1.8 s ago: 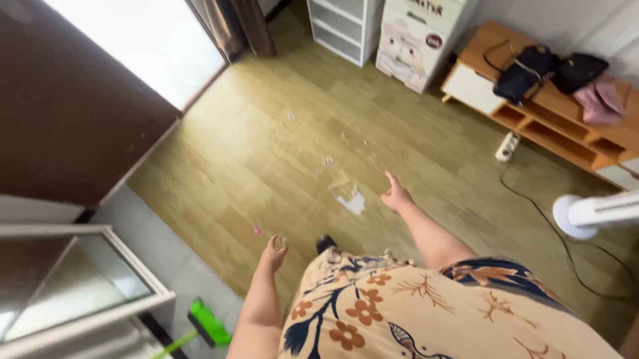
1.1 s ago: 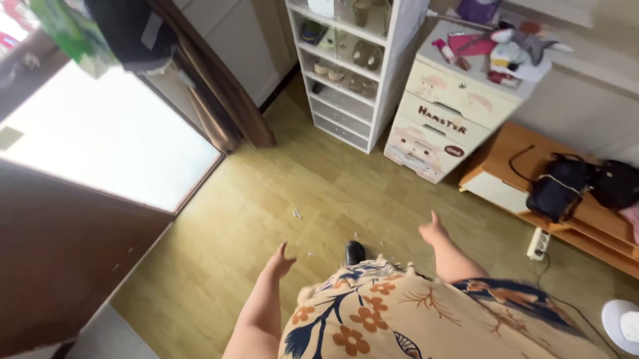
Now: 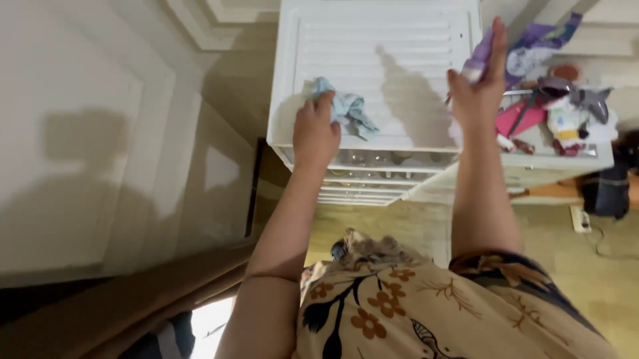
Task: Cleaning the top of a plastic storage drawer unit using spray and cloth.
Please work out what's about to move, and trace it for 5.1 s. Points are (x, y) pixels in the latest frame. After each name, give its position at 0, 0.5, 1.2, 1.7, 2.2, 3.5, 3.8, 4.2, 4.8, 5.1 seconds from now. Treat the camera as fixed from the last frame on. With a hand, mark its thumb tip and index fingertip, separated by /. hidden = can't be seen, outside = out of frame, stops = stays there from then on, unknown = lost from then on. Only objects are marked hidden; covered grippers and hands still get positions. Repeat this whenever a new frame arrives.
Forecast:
light blue cloth: (345, 108) (260, 105) (317, 71) (310, 48) (383, 65) (414, 61) (317, 51) (433, 69) (411, 63) (437, 82)
small purple spray bottle: (472, 72) (349, 55) (491, 42) (429, 16) (552, 22) (520, 33) (515, 37) (523, 31) stops
left hand: (336, 130)/(330, 96) (245, 118)/(227, 97) (304, 90)/(294, 63) (301, 65)/(285, 39) (369, 84)/(376, 54) (404, 81)/(417, 62) (316, 72)/(325, 52) (415, 100)/(437, 79) (403, 97)/(415, 74) (425, 104)/(444, 82)
right hand: (458, 72)/(495, 32) (357, 74)/(358, 22) (475, 70)/(518, 14) (404, 61)/(412, 8) (489, 72)/(515, 24) (473, 77)/(485, 30) (473, 78)/(481, 32) (484, 75)/(490, 31) (492, 72)/(500, 27) (490, 73)/(500, 26)

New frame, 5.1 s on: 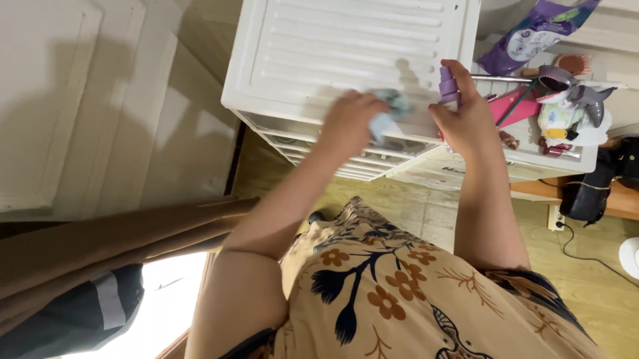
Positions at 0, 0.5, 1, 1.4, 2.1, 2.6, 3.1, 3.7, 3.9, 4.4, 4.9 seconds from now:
light blue cloth: (385, 110) (305, 90) (354, 84) (325, 71) (314, 79) (322, 101) (353, 120) (351, 132) stops
small purple spray bottle: (449, 96) (432, 92) (448, 92) (460, 92) (476, 42) (440, 56) (370, 9) (522, 11) (478, 82) (329, 50) (325, 76)
left hand: (373, 132)/(392, 112) (297, 119)/(304, 94) (332, 105)/(351, 84) (308, 93)/(325, 75) (301, 98)/(314, 80) (301, 130)/(322, 106) (341, 138)/(343, 92) (260, 116)/(245, 94) (263, 122)/(252, 101) (278, 113)/(270, 90) (279, 110)/(272, 89)
right hand: (434, 110)/(445, 62) (416, 107)/(426, 60) (432, 107)/(442, 59) (442, 102)/(457, 55) (465, 58)/(481, 14) (435, 72)/(437, 29) (364, 18)/(370, 12) (513, 34)/(535, 1) (470, 89)/(481, 48) (335, 67)/(315, 26) (333, 86)/(307, 48)

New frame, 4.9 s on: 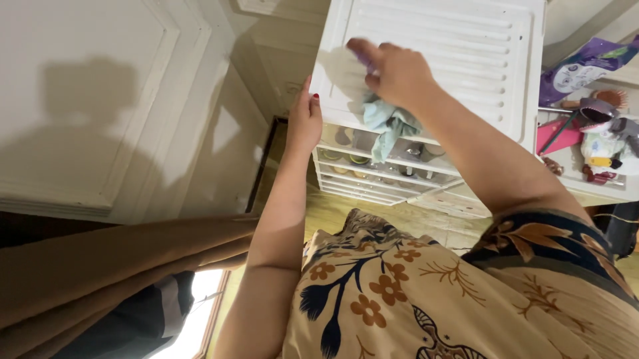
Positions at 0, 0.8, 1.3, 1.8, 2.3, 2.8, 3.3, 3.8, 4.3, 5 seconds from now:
light blue cloth: (388, 122) (388, 122) (388, 122) (414, 121) (415, 131) (397, 130) (365, 134) (400, 127) (421, 132) (347, 105)
small purple spray bottle: (367, 62) (318, 93) (487, 109) outside (558, 52) (629, 91) (528, 152) (551, 149) (569, 163) (569, 163)
left hand: (315, 97)/(309, 76) (242, 112)/(239, 92) (266, 122)/(257, 95) (411, 149)/(413, 113) (416, 158)/(420, 127) (400, 157)/(403, 127) (368, 156)/(377, 130) (404, 158)/(420, 129) (418, 159)/(435, 131) (329, 132)/(319, 106)
right hand: (374, 72)/(354, 34) (322, 95)/(290, 63) (462, 112)/(468, 77) (583, 116)/(622, 80) (502, 59)/(518, 24) (540, 109)/(575, 70) (488, 155)/(501, 141) (504, 151)/(519, 139) (556, 154)/(589, 137) (376, 118)/(366, 95)

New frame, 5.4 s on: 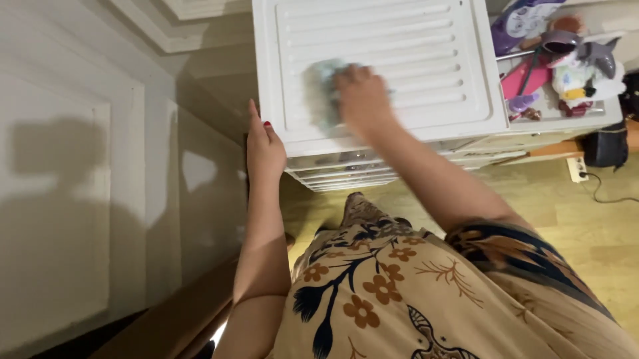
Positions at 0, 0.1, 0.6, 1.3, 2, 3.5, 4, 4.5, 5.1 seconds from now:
light blue cloth: (332, 88) (379, 81) (468, 88) (338, 52) (371, 64) (314, 62) (338, 3) (327, 28) outside
left hand: (268, 124)/(251, 98) (269, 122)/(253, 96) (270, 118)/(260, 93) (278, 117)/(267, 88) (280, 129)/(270, 100) (295, 123)/(286, 93) (314, 123)/(306, 92) (317, 128)/(310, 99) (303, 140)/(298, 109)
right hand: (343, 101)/(340, 82) (390, 95)/(392, 75) (451, 106)/(464, 80) (344, 81)/(338, 43) (351, 86)/(365, 64) (310, 87)/(303, 76) (338, 29)/(332, 17) (324, 50)/(316, 32) (383, 6)/outside

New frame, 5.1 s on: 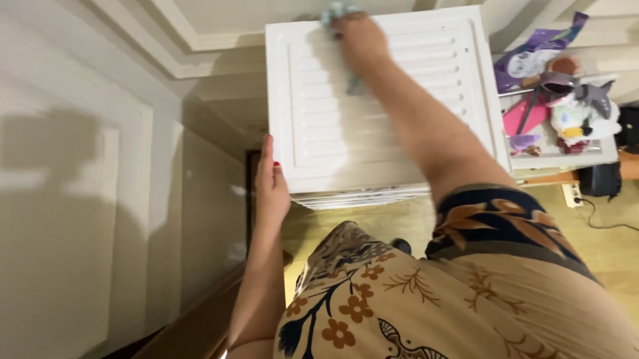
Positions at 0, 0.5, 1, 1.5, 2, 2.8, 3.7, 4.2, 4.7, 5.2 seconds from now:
light blue cloth: (341, 18) (477, 33) (481, 106) (440, 5) (474, 22) (291, 50) (382, 43) (327, 60) (485, 69) (337, 69)
left hand: (278, 166)/(270, 136) (275, 158)/(273, 130) (288, 166)/(276, 131) (305, 160)/(290, 130) (309, 159)/(294, 128) (314, 158)/(300, 128) (324, 145)/(312, 115) (324, 149)/(309, 124) (326, 150)/(313, 124) (322, 152)/(309, 127)
right hand: (344, 35)/(336, 26) (479, 49)/(475, 39) (489, 115)/(482, 96) (433, 33)/(432, 17) (466, 44)/(473, 23) (295, 66)/(278, 56) (383, 62)/(372, 49) (332, 80)/(319, 64) (483, 89)/(476, 75) (335, 85)/(324, 72)

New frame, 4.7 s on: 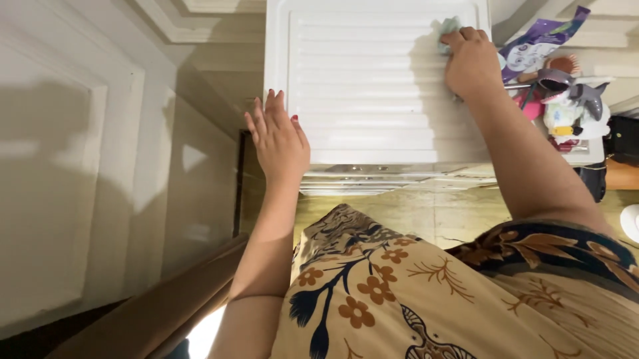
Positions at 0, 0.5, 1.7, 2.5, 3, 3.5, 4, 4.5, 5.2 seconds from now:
light blue cloth: (451, 35) (304, 38) (303, 48) (420, 50) (307, 71) (274, 16) (274, 57) (288, 46) (293, 112)
left hand: (292, 119)/(277, 92) (288, 122)/(272, 95) (278, 119)/(261, 94) (276, 117)/(259, 92) (274, 117)/(256, 91) (281, 121)/(251, 94) (270, 116)/(239, 87) (250, 118)/(229, 92) (243, 117)/(223, 94)
right hand: (451, 56)/(443, 41) (303, 55)/(291, 42) (301, 67)/(287, 51) (417, 66)/(409, 54) (303, 92)/(293, 78) (284, 31)/(273, 18) (258, 70)/(247, 58) (286, 45)/(272, 34) (292, 144)/(272, 136)

